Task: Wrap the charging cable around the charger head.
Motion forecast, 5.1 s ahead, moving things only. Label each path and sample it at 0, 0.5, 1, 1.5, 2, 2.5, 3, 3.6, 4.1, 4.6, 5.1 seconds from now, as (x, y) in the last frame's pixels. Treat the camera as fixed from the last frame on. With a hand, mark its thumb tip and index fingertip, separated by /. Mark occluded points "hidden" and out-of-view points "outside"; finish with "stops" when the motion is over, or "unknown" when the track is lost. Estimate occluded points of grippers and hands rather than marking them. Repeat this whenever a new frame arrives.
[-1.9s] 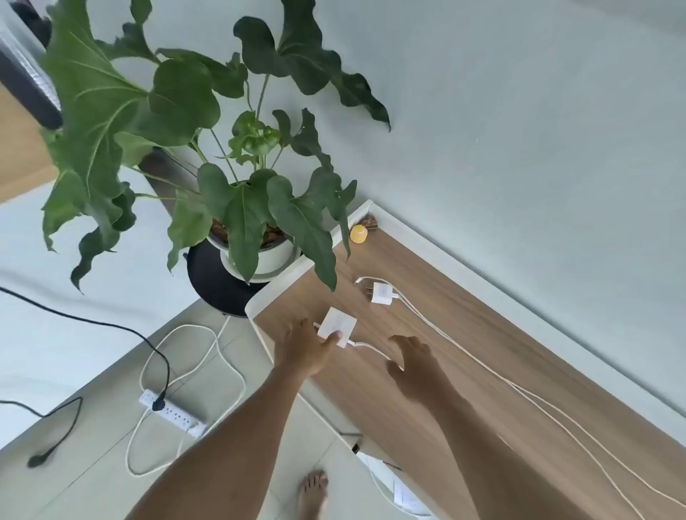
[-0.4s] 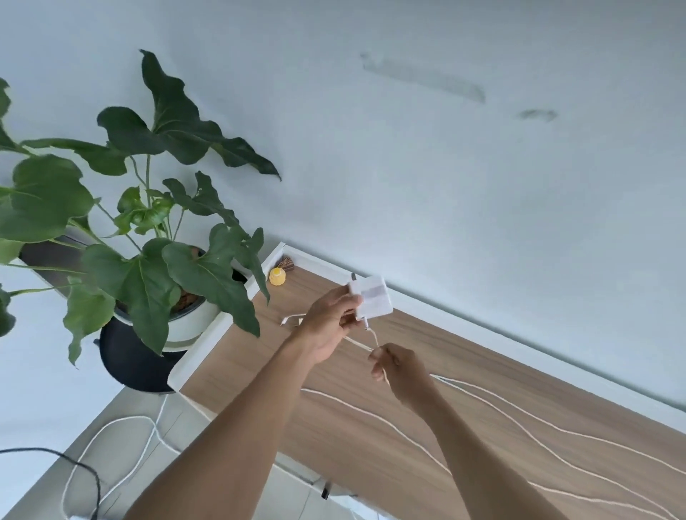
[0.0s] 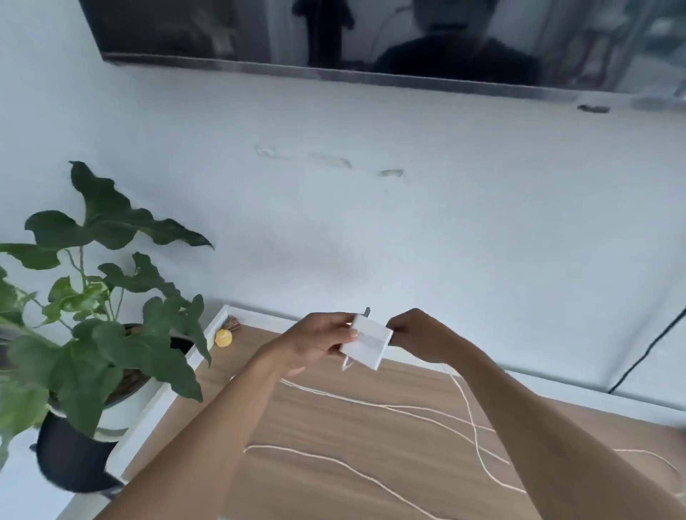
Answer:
large white charger with cable: (368, 341) (375, 337) (336, 300) (323, 301) (325, 343) (318, 329) (304, 312) (302, 299) (305, 300) (308, 331) (298, 335)
left hand: (356, 335)/(369, 324) (369, 329)/(375, 313) (328, 298)/(333, 291) (312, 296)/(317, 295) (313, 333)/(326, 326) (309, 319)/(316, 307) (302, 298)/(307, 292) (295, 292)/(300, 289) (293, 293)/(298, 299) (295, 318)/(308, 315) (290, 319)/(298, 316)
right hand: (385, 338)/(395, 350) (388, 302)/(387, 318) (341, 315)/(329, 305) (324, 335)/(321, 340) (354, 331)/(341, 343) (326, 299)/(339, 315) (312, 292)/(309, 296) (306, 317)/(299, 311) (307, 331)/(306, 337) (333, 335)/(327, 348) (314, 310)/(311, 324)

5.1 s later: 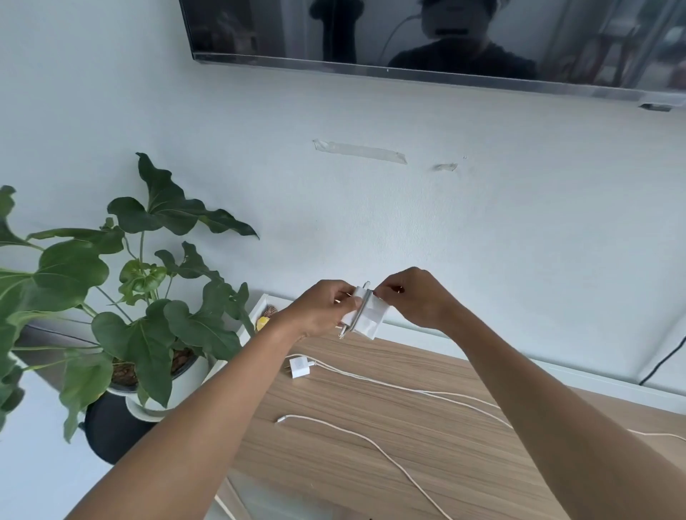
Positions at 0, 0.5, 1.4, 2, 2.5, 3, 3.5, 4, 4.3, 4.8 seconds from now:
large white charger with cable: (366, 313) (359, 285) (365, 270) (368, 300) (372, 294) (366, 265) (365, 260) (366, 263) (366, 267) (359, 274)
left hand: (360, 298)/(363, 296) (349, 273)/(353, 280) (351, 262)/(363, 264) (360, 287)/(372, 281) (369, 278)/(376, 271) (354, 248)/(359, 250) (351, 249)/(360, 257) (354, 259)/(358, 254) (361, 249)/(362, 244) (356, 267)/(356, 254)
right hand: (382, 290)/(378, 303) (369, 300)/(362, 299) (367, 301)/(364, 309) (391, 296)/(390, 305) (395, 277)/(391, 284) (394, 262)/(379, 260) (380, 290)/(368, 266) (384, 292)/(371, 271) (387, 293)/(375, 272) (384, 299)/(378, 298)

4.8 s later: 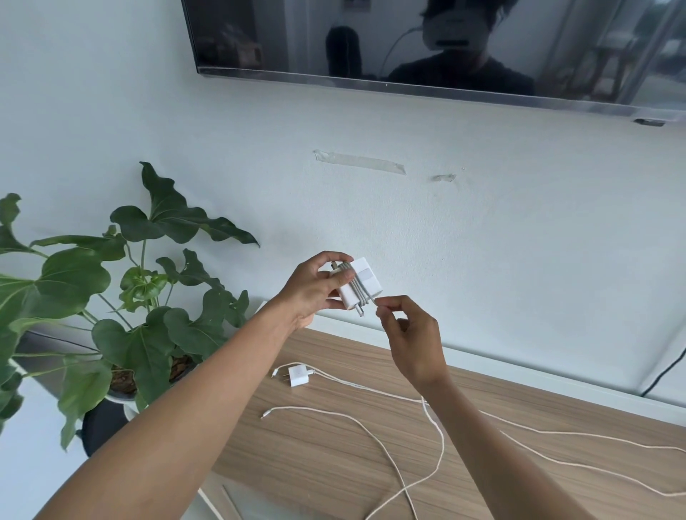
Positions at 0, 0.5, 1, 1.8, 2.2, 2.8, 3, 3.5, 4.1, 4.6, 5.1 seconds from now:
large white charger with cable: (358, 283) (368, 296) (367, 320) (362, 265) (363, 260) (362, 312) (357, 312) (352, 266) (358, 261) (352, 298) (352, 275)
left hand: (355, 276)/(354, 263) (368, 276)/(382, 272) (376, 302)/(377, 294) (359, 245)/(361, 243) (355, 241)/(361, 241) (370, 289)/(377, 284) (369, 291)/(372, 286) (350, 245)/(349, 243) (352, 241)/(361, 240) (359, 277)/(361, 273) (357, 250)/(354, 246)
right hand: (382, 308)/(377, 307) (386, 308)/(385, 325) (380, 292)/(383, 305) (380, 282)/(366, 274) (375, 293)/(369, 294) (381, 292)/(391, 306) (378, 279)/(379, 293) (367, 280)/(361, 292) (366, 294)/(357, 297) (375, 274)/(375, 286) (380, 261)/(375, 279)

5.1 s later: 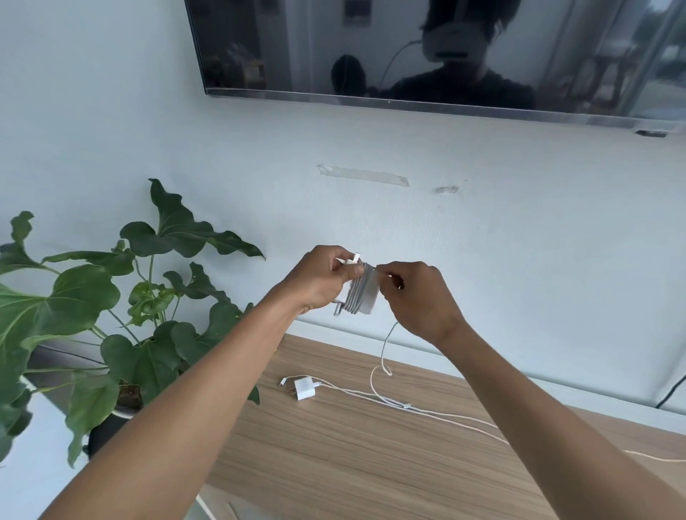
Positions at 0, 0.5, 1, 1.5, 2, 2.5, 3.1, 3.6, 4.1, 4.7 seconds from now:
large white charger with cable: (358, 288) (357, 263) (368, 274) (369, 307) (369, 275) (359, 248) (367, 268) (372, 304) (368, 269) (382, 297)
left hand: (362, 264)/(360, 259) (349, 241)/(352, 245) (359, 252)/(374, 254) (377, 284)/(380, 280) (371, 255)/(367, 246) (351, 225)/(351, 226) (356, 246)/(370, 250) (377, 279)/(380, 274) (359, 247)/(362, 254) (375, 274)/(388, 281)
right hand: (386, 274)/(382, 293) (375, 294)/(366, 283) (387, 291)/(383, 299) (394, 284)/(395, 300) (396, 251)/(389, 267) (377, 263)/(366, 261) (391, 289)/(385, 297) (402, 268)/(406, 286) (385, 298)/(382, 318) (406, 318)/(404, 334)

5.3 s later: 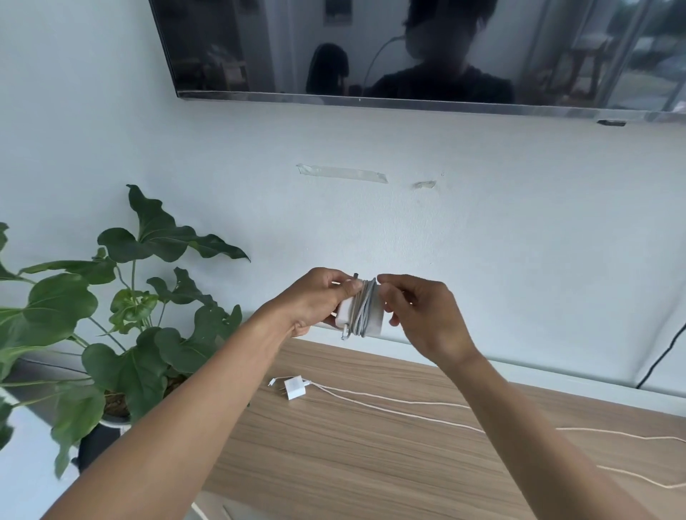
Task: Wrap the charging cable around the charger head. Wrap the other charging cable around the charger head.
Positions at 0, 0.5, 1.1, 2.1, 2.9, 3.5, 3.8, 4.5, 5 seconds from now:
large white charger with cable: (361, 307) (364, 310) (364, 309) (368, 317) (334, 382) (313, 467) (317, 467) stops
left hand: (363, 280)/(363, 289) (360, 286)/(356, 288) (363, 286)/(352, 287) (359, 338)/(357, 288) (324, 407)/(326, 359) (300, 485)/(303, 444) (302, 485)/(305, 439) (298, 413)/(294, 389) (294, 398)/(284, 374)
right hand: (388, 285)/(375, 282) (382, 298)/(377, 292) (382, 303)/(374, 298) (359, 336)/(371, 304) (331, 402)/(337, 349) (311, 480)/(315, 427) (315, 483)/(318, 428) (328, 424)/(329, 400) (333, 390)/(329, 387)

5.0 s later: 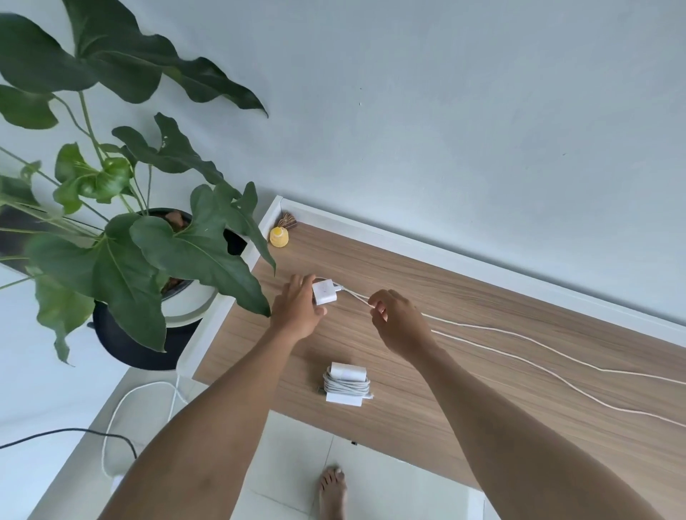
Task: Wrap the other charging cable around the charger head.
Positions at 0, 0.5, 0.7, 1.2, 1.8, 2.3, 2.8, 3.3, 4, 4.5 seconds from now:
small white charger with cable: (324, 292) (351, 277) (393, 262) (560, 263) outside outside outside outside outside outside
left hand: (324, 306)/(311, 276) (348, 295)/(353, 264) (388, 288)/(399, 252) (601, 284)/(590, 273) outside outside outside outside outside outside
right hand: (376, 308)/(370, 304) (396, 303)/(393, 282) (421, 292)/(415, 279) (614, 337)/(589, 345) outside outside outside outside outside outside

